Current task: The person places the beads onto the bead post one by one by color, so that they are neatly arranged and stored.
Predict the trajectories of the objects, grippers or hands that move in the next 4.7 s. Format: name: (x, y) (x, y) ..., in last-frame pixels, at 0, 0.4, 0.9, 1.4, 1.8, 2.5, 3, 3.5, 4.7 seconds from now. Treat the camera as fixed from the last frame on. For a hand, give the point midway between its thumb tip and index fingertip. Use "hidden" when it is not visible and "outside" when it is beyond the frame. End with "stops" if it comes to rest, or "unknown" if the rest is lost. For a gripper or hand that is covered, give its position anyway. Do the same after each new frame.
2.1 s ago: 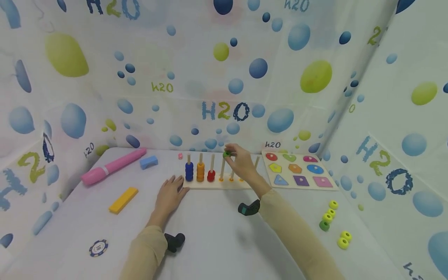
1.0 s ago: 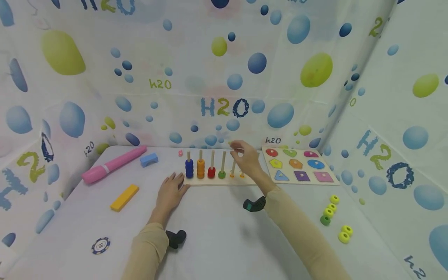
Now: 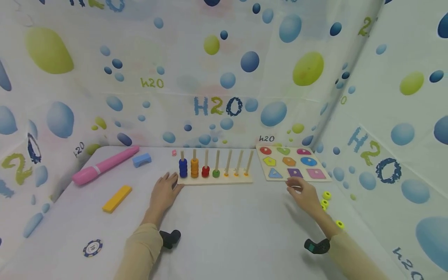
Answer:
green bead: (317, 216) (317, 216) (317, 214) (315, 211) (301, 199) (248, 157) (221, 150) (218, 148) (216, 170)
right hand: (282, 183) (303, 197) (309, 211) (306, 209) (292, 196) (241, 155) (215, 148) (213, 145) (247, 150)

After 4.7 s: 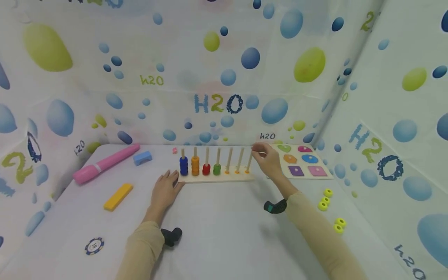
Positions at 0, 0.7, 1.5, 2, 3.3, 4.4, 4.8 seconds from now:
yellow bead: (328, 193) (327, 193) (325, 194) (324, 185) (233, 146) (227, 172) (227, 172)
right hand: (248, 148) (304, 168) (322, 187) (318, 180) (228, 143) (241, 148) (274, 167)

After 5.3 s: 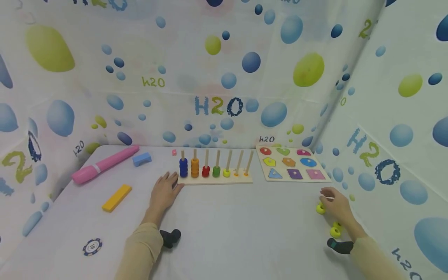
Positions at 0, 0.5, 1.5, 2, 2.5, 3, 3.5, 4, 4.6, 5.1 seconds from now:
yellow bead: (323, 204) (323, 204) (285, 167) (244, 151) (232, 149) (227, 170) stops
right hand: (316, 192) (321, 199) (279, 165) (238, 149) (227, 147) (227, 146) (239, 152) (273, 172) (308, 196) (311, 207)

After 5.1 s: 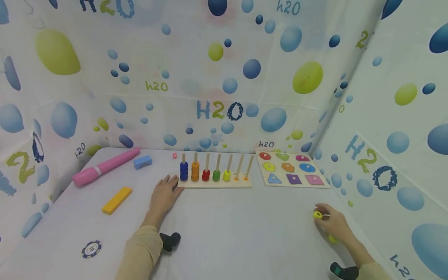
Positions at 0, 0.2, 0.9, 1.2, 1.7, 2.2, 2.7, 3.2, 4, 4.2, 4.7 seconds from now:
yellow bead: (318, 215) (318, 215) (290, 187) (264, 171) (237, 153) (232, 152) (227, 169) stops
right hand: (310, 212) (310, 212) (283, 185) (257, 168) (230, 151) (226, 149) (228, 149) (252, 164) (309, 199) (321, 208) (330, 223)

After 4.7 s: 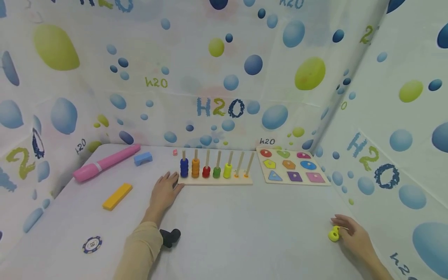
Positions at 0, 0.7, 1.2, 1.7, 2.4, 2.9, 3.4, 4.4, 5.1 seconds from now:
yellow bead: (337, 230) (334, 222) (303, 196) (269, 173) (234, 152) (229, 162) stops
right hand: (331, 221) (328, 216) (297, 193) (263, 170) (229, 149) (228, 148) (243, 156) (313, 209) (320, 222)

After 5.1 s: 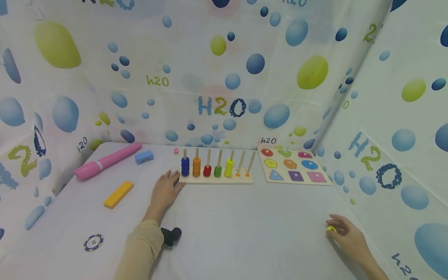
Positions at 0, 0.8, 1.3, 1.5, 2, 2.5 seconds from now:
yellow bead: (331, 230) (281, 189) (250, 158) (241, 153) (233, 148) (231, 157)
right hand: (322, 222) (272, 184) (242, 153) (233, 147) (226, 143) (227, 144)

